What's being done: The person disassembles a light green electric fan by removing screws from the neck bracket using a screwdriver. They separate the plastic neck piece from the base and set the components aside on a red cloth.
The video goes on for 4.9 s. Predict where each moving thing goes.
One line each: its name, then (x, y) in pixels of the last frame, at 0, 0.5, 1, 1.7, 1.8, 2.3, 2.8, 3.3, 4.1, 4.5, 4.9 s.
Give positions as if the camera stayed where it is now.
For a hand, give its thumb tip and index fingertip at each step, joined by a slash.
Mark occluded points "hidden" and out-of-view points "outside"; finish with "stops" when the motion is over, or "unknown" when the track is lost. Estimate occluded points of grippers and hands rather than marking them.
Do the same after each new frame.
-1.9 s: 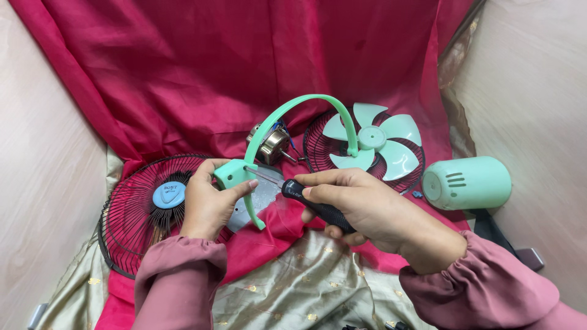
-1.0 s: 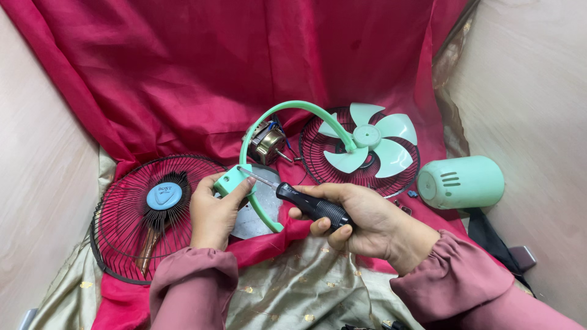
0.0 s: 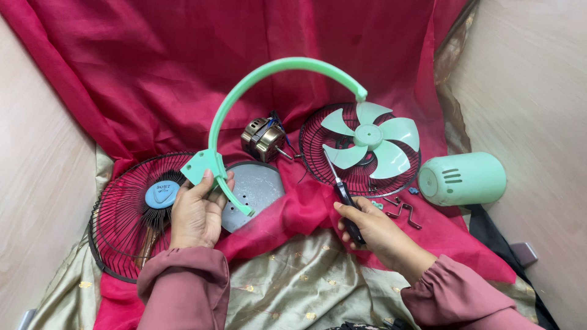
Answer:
left hand: (207, 171)/(209, 165) (199, 157)/(182, 147) (193, 155)/(203, 153) (154, 163)/(181, 163) (149, 164)/(178, 163) (79, 180)/(115, 158) (147, 153)/(152, 146) (245, 163)/(246, 151) (253, 174)/(233, 162) (259, 175)/(236, 159) (254, 180)/(231, 164)
right hand: (337, 204)/(342, 214) (334, 209)/(337, 208) (366, 145)/(363, 141) (370, 148)/(375, 145) (370, 145)/(370, 155) (376, 168)/(380, 174) (357, 168)/(356, 172) (310, 191)/(304, 176) (341, 290)/(331, 280) (330, 247)/(316, 234) (335, 269)/(336, 264)

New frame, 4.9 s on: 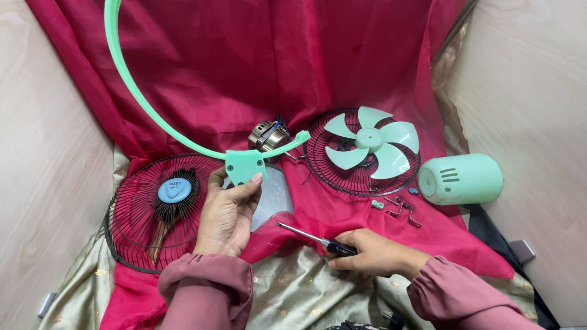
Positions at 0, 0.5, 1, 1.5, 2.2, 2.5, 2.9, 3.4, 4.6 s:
left hand: (255, 179)/(233, 164) (252, 175)/(230, 162) (257, 170)/(227, 162) (292, 184)/(289, 159) (317, 197)/(273, 148) (293, 164)/(294, 148) (294, 164)/(274, 143) (274, 166)/(299, 177) (218, 161)/(244, 164)
right hand: (333, 268)/(335, 263) (363, 308)/(353, 305) (357, 178)/(340, 187) (345, 152)/(336, 160) (346, 152)/(358, 154) (346, 148)/(357, 148) (343, 149)/(359, 146) (328, 165)/(339, 146) (323, 215)/(309, 181)

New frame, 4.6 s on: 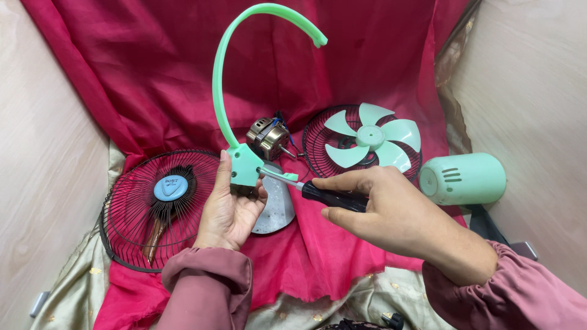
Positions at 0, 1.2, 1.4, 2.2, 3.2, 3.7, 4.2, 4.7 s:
left hand: (220, 157)/(245, 160) (227, 155)/(239, 156) (225, 155)/(238, 167) (243, 164)/(247, 168) (261, 184)/(222, 188) (257, 206)/(222, 199) (263, 209)/(237, 198) (261, 208)/(234, 197)
right hand: (327, 213)/(312, 178) (328, 185)/(303, 202) (313, 223)/(300, 195) (310, 218)/(300, 205) (338, 224)/(349, 196) (352, 241)/(355, 208) (348, 243)/(351, 213) (322, 200)/(315, 187)

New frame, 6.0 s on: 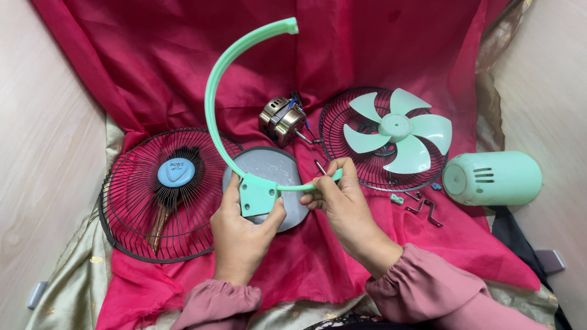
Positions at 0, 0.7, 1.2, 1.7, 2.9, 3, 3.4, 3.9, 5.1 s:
left hand: (280, 201)/(246, 168) (250, 193)/(229, 168) (239, 178)/(234, 178) (220, 185)/(218, 184) (245, 183)/(238, 168) (246, 184)/(241, 171) (241, 181)/(234, 164) (284, 186)/(264, 155) (257, 166)/(216, 102)
right hand: (321, 177)/(328, 174) (326, 179)/(331, 173) (322, 183)/(329, 180) (287, 224)/(300, 220) (280, 228)/(272, 209) (282, 230)/(272, 212) (287, 230)/(272, 208) (300, 201)/(296, 181) (322, 211)/(313, 164)

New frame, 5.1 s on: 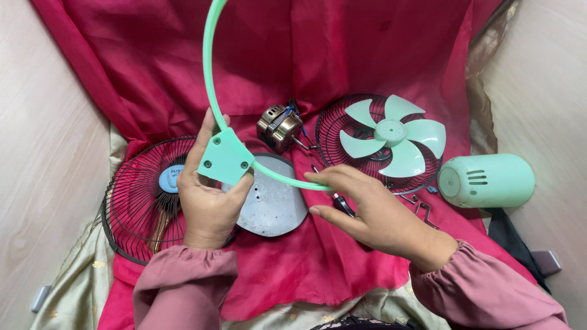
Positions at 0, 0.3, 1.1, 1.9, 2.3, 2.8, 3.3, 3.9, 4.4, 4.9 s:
left hand: (252, 171)/(212, 111) (199, 144)/(182, 122) (221, 163)/(242, 150) (211, 170)/(222, 165) (214, 171)/(230, 167) (214, 173)/(236, 169) (210, 175)/(234, 175) (217, 175)/(234, 176) (216, 175)/(233, 175) (220, 169)/(237, 166)
right hand: (315, 213)/(305, 168) (336, 191)/(349, 144) (407, 202)/(413, 199) (442, 185)/(477, 159) (451, 186)/(469, 161) (455, 198)/(455, 161) (449, 173)/(472, 148) (422, 197)/(440, 168) (400, 200)/(407, 175) (379, 201)/(380, 181)

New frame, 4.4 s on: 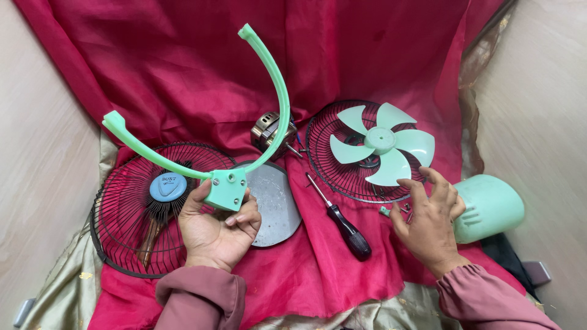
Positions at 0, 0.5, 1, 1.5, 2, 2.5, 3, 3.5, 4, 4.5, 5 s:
left hand: (205, 182)/(224, 182) (209, 176)/(227, 172) (213, 177)/(233, 174) (224, 182)/(244, 179) (289, 208)/(301, 207) (294, 207)/(302, 199) (259, 188)/(246, 174) (230, 183)/(216, 174) (247, 194)/(235, 181) (215, 195)/(200, 186) (208, 197)/(193, 192)
right hand: (394, 207)/(401, 182) (372, 208)/(374, 188) (339, 211)/(339, 192) (325, 207)/(325, 196) (298, 224)/(309, 194) (305, 222)/(311, 193) (335, 202)/(350, 166) (364, 222)/(368, 201) (357, 230)/(355, 211) (336, 246)/(341, 227) (349, 243)/(350, 231)

